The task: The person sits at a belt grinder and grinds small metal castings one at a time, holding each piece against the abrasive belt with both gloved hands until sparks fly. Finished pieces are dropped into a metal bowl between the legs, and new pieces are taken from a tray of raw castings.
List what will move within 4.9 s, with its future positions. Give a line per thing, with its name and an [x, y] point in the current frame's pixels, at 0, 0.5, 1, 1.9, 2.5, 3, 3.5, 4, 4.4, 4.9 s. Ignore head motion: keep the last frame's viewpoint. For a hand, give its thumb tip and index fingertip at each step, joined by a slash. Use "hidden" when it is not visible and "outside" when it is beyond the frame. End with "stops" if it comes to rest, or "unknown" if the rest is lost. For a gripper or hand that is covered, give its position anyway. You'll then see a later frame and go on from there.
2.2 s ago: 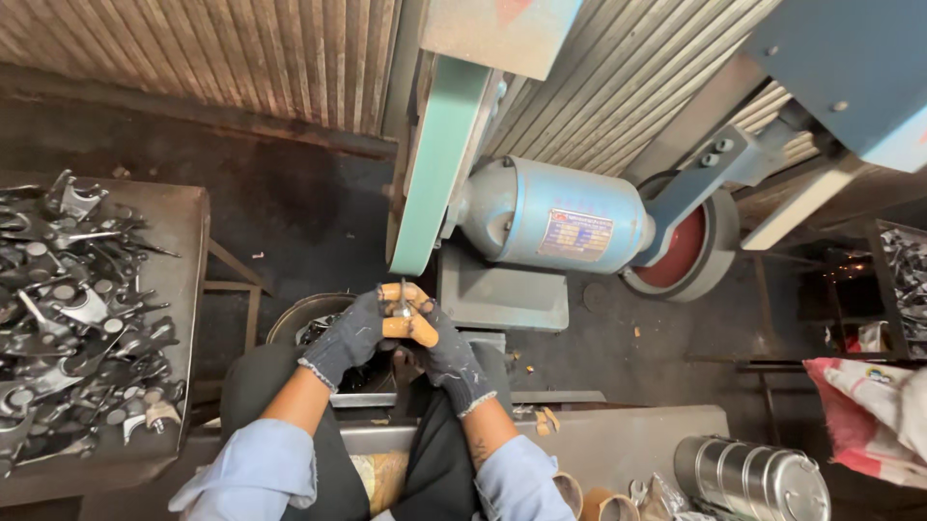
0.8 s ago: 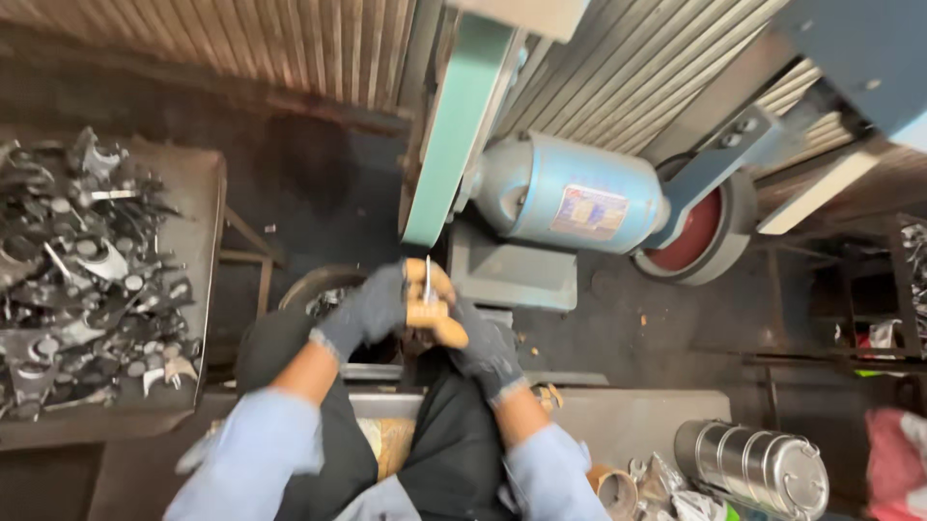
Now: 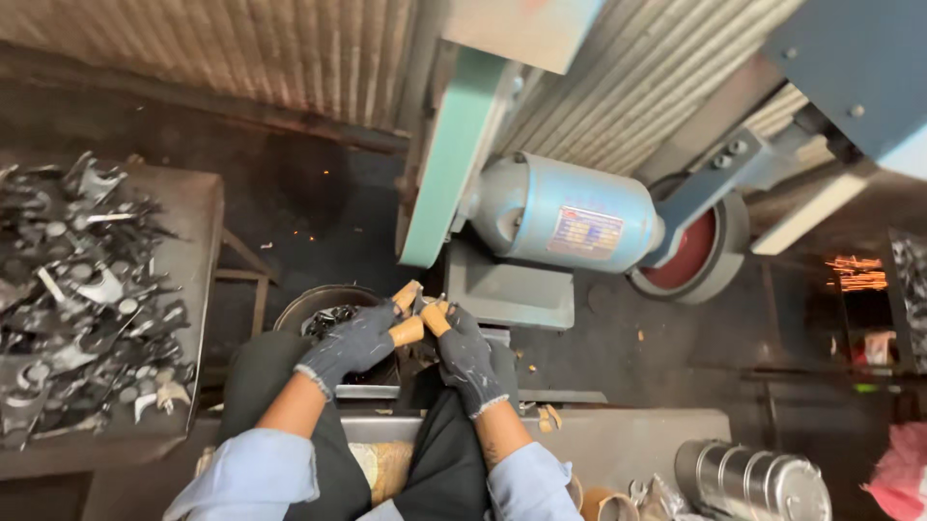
small forked metal casting: [419, 304] [421, 277] [447, 270] hidden hidden hidden hidden hidden hidden hidden
small forked metal casting: hidden hidden hidden [234, 255] [413, 334] [398, 291] [422, 283] [430, 281] [421, 300] [420, 285]
left hand: [417, 326]/[407, 303] [408, 299]/[405, 289] [438, 293]/[440, 293] [219, 264]/[201, 246] [400, 359]/[396, 341] [398, 310]/[408, 312] [414, 293]/[411, 288] [429, 300]/[430, 294] [403, 320]/[411, 300] [414, 304]/[413, 292]
right hand: [427, 307]/[416, 305] [425, 282]/[421, 284] [455, 263]/[454, 253] [350, 399]/[355, 367] [424, 339]/[406, 332] [418, 284]/[403, 289] [429, 285]/[426, 288] [448, 288]/[438, 284] [419, 300]/[420, 297] [421, 288]/[417, 294]

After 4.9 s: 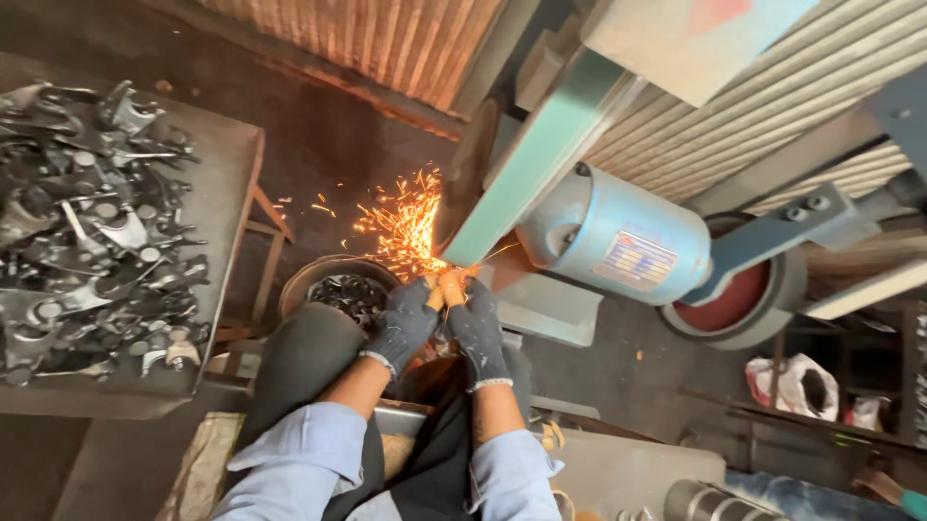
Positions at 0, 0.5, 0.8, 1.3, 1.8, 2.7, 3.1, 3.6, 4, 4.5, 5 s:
small forked metal casting: [446, 275] [450, 282] [461, 273] [442, 268] [453, 273] [437, 321] [443, 286] [437, 312] [439, 338] [443, 275] [438, 282]
left hand: [435, 292]/[436, 280] [442, 294]/[441, 274] [445, 304]/[455, 299] [426, 283]/[427, 270] [437, 289]/[436, 275] [434, 355]/[438, 310] [448, 310]/[455, 292] [430, 340]/[443, 292] [451, 380]/[457, 332] [444, 288]/[452, 288] [431, 293]/[427, 278]
right hand: [449, 279]/[441, 283] [453, 289]/[447, 272] [443, 276]/[440, 277] [451, 279]/[439, 279] [462, 285]/[451, 284] [427, 348]/[433, 332] [431, 305]/[428, 281] [422, 331]/[436, 296] [448, 374]/[432, 339] [426, 295]/[425, 282] [437, 293]/[430, 289]

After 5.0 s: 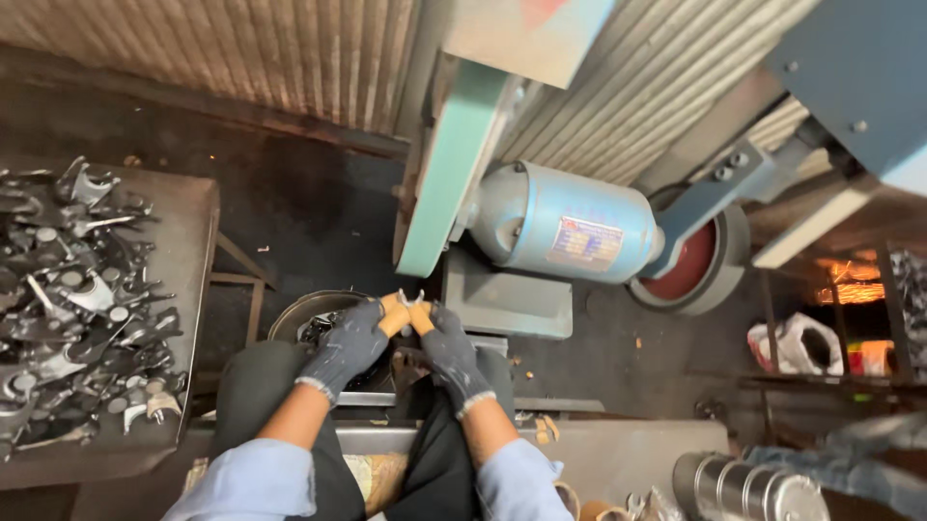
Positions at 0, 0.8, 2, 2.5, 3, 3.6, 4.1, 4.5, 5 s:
small forked metal casting: [410, 300] [438, 279] hidden hidden hidden hidden hidden hidden hidden
small forked metal casting: hidden hidden [403, 370] [390, 290] [406, 285] [428, 288] [425, 306] [412, 284] [415, 289]
left hand: [402, 310]/[399, 297] [447, 283]/[449, 294] [405, 393]/[391, 370] [384, 314]/[381, 298] [390, 302]/[393, 285] [415, 303]/[416, 292] [419, 325]/[411, 300] [393, 303]/[400, 287] [405, 315]/[405, 302]
right hand: [411, 310]/[404, 308] [436, 281]/[440, 269] [414, 360]/[397, 363] [405, 283]/[388, 286] [413, 286]/[410, 292] [438, 296]/[432, 296] [441, 315]/[448, 296] [409, 300]/[410, 295] [418, 296]/[411, 296]

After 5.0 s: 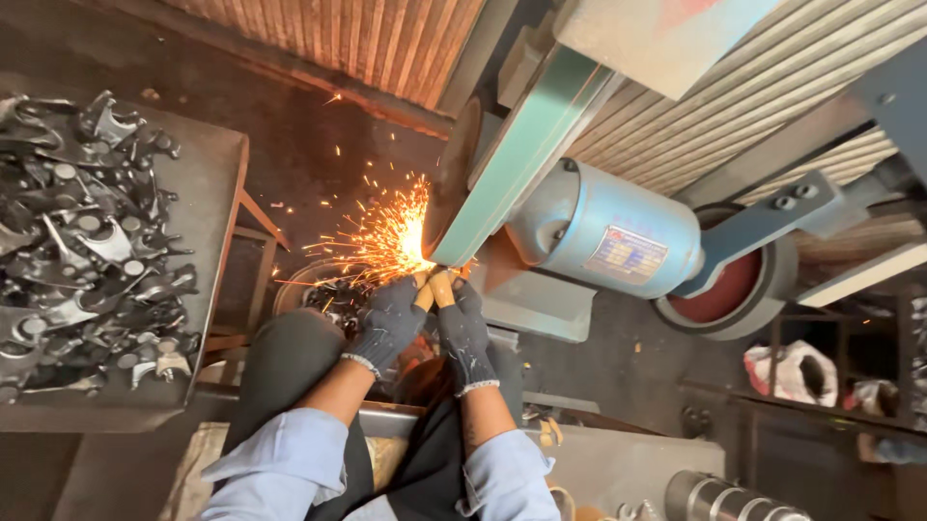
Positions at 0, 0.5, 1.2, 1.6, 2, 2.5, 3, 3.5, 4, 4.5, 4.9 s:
small forked metal casting: [436, 272] [443, 279] [434, 268] [448, 273] [454, 275] [435, 321] [434, 275] [439, 327] [439, 281] [438, 309] [415, 283]
left hand: [422, 297]/[423, 284] [425, 295]/[429, 282] [421, 275]/[421, 263] [438, 287]/[433, 279] [434, 293]/[435, 279] [438, 358]/[441, 295] [434, 290]/[441, 289] [442, 363]/[415, 288] [439, 302]/[454, 292] [449, 348]/[463, 335] [400, 287]/[401, 275]
right hand: [439, 281]/[432, 280] [441, 281]/[441, 270] [441, 280]/[433, 279] [455, 282]/[449, 281] [464, 283]/[455, 283] [442, 345]/[453, 335] [423, 290]/[421, 284] [427, 350]/[432, 324] [422, 308]/[412, 304] [421, 326]/[423, 306] [422, 277]/[422, 277]

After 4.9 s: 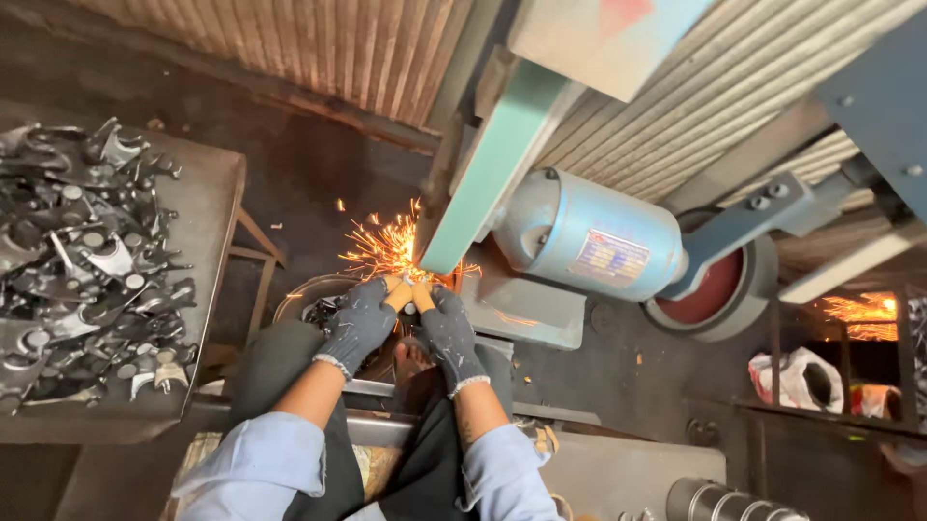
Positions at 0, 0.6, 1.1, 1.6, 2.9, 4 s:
small forked metal casting: [410, 295] [449, 282] hidden hidden hidden hidden
small forked metal casting: hidden hidden hidden [249, 250] [422, 279] [438, 318]
left hand: [395, 300]/[396, 288] [457, 293]/[459, 300] [175, 190]/[178, 180] [230, 258]/[221, 235] [417, 283]/[419, 278] [407, 344]/[403, 328]
right hand: [417, 289]/[417, 289] [468, 271]/[442, 275] [365, 352]/[372, 331] [350, 382]/[358, 355] [428, 282]/[422, 286] [434, 328]/[455, 303]

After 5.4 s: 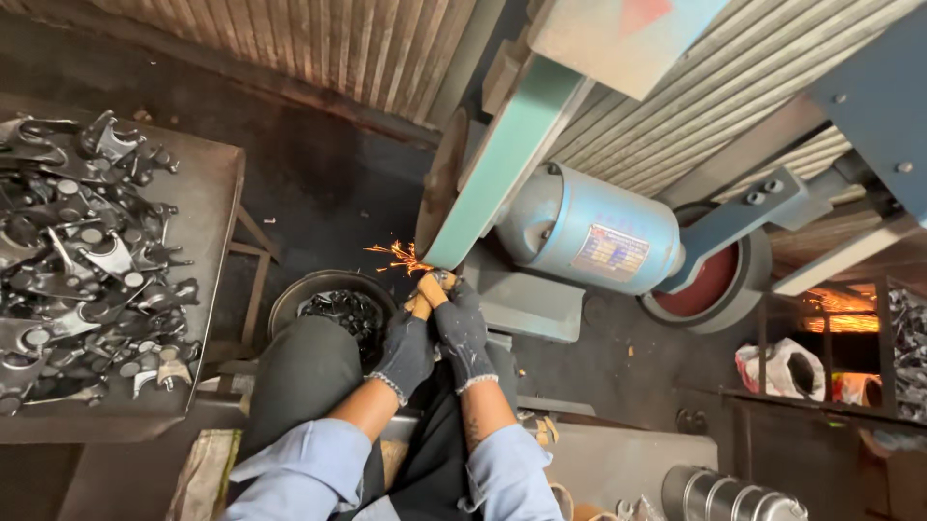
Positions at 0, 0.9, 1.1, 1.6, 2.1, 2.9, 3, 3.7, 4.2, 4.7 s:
small forked metal casting: [440, 281] [446, 281] [450, 284] [434, 327] [428, 281] [437, 313] [433, 286] [434, 303] [441, 278] [456, 279]
left hand: [423, 306]/[430, 298] [436, 295]/[431, 288] [432, 305]/[427, 295] [434, 356]/[441, 299] [425, 291]/[438, 289] [438, 353]/[443, 335] [436, 307]/[446, 298] [425, 330]/[430, 299] [418, 312]/[419, 295] [453, 306]/[448, 300]
right hand: [425, 283]/[423, 285] [454, 287]/[444, 285] [461, 295]/[455, 292] [439, 337]/[441, 329] [411, 304]/[409, 285] [437, 346]/[425, 325] [420, 320]/[414, 303] [441, 308]/[431, 301] [449, 289]/[442, 288] [474, 273]/[457, 265]

